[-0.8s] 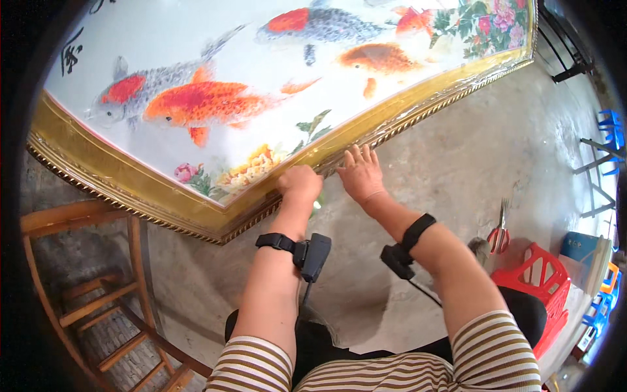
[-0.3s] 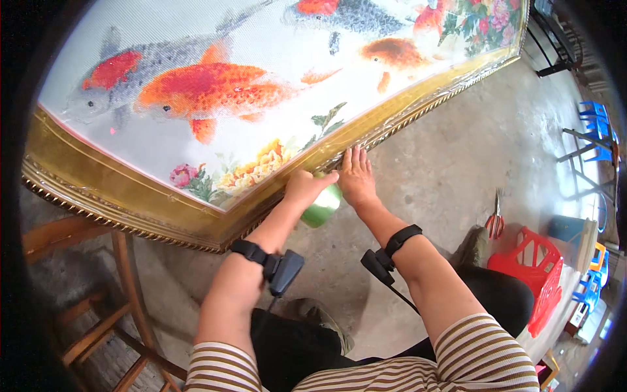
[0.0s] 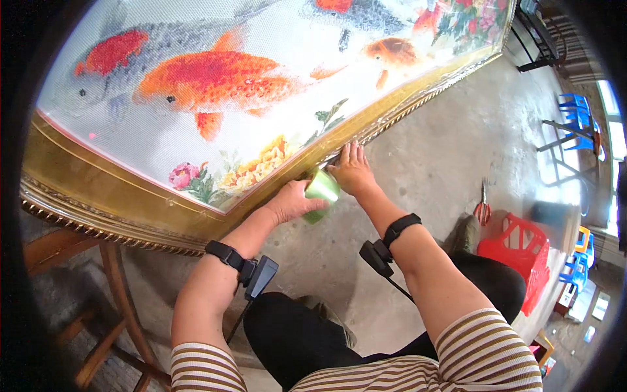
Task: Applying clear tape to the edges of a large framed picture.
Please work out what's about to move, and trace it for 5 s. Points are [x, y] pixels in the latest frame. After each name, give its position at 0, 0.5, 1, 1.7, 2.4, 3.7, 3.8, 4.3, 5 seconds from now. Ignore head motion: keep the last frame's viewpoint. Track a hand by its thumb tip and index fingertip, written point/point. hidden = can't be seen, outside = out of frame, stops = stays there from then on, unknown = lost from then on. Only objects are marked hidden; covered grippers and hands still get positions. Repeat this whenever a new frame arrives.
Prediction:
green roll of clear tape: [320, 194] [259, 236] [210, 283] [208, 274] [211, 275] [213, 269] [209, 275] [208, 272] [206, 266]
left hand: [327, 205]/[319, 192] [266, 244]/[253, 237] [222, 290]/[203, 283] [211, 267]/[201, 257] [216, 263]/[201, 256] [217, 255]/[204, 257] [214, 260]/[199, 264] [213, 259]/[199, 261] [204, 259]/[198, 247]
right hand: [330, 167]/[350, 143] [312, 179]/[352, 145] unknown

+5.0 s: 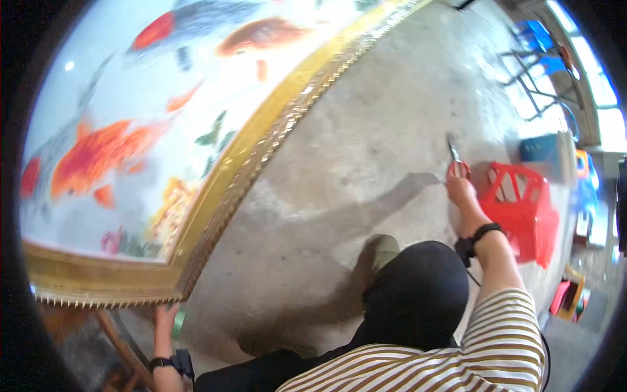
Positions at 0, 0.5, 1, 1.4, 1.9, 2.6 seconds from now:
green roll of clear tape: [177, 322] [179, 326] [166, 346] [174, 342] [186, 333] [187, 334]
red-handled scissors: [457, 163] [459, 169] [432, 180] [413, 183] [251, 276] [223, 299]
left hand: [173, 316]/[165, 306] [169, 320]/[161, 317] [167, 329]/[160, 327] [171, 324]/[168, 323] [181, 314]/[180, 314] [180, 314]/[181, 312]
right hand: [436, 182]/[438, 174] [442, 185]/[445, 177] [423, 192]/[422, 192] [400, 192]/[406, 184] [239, 300]/[224, 290] [215, 319]/[212, 311]

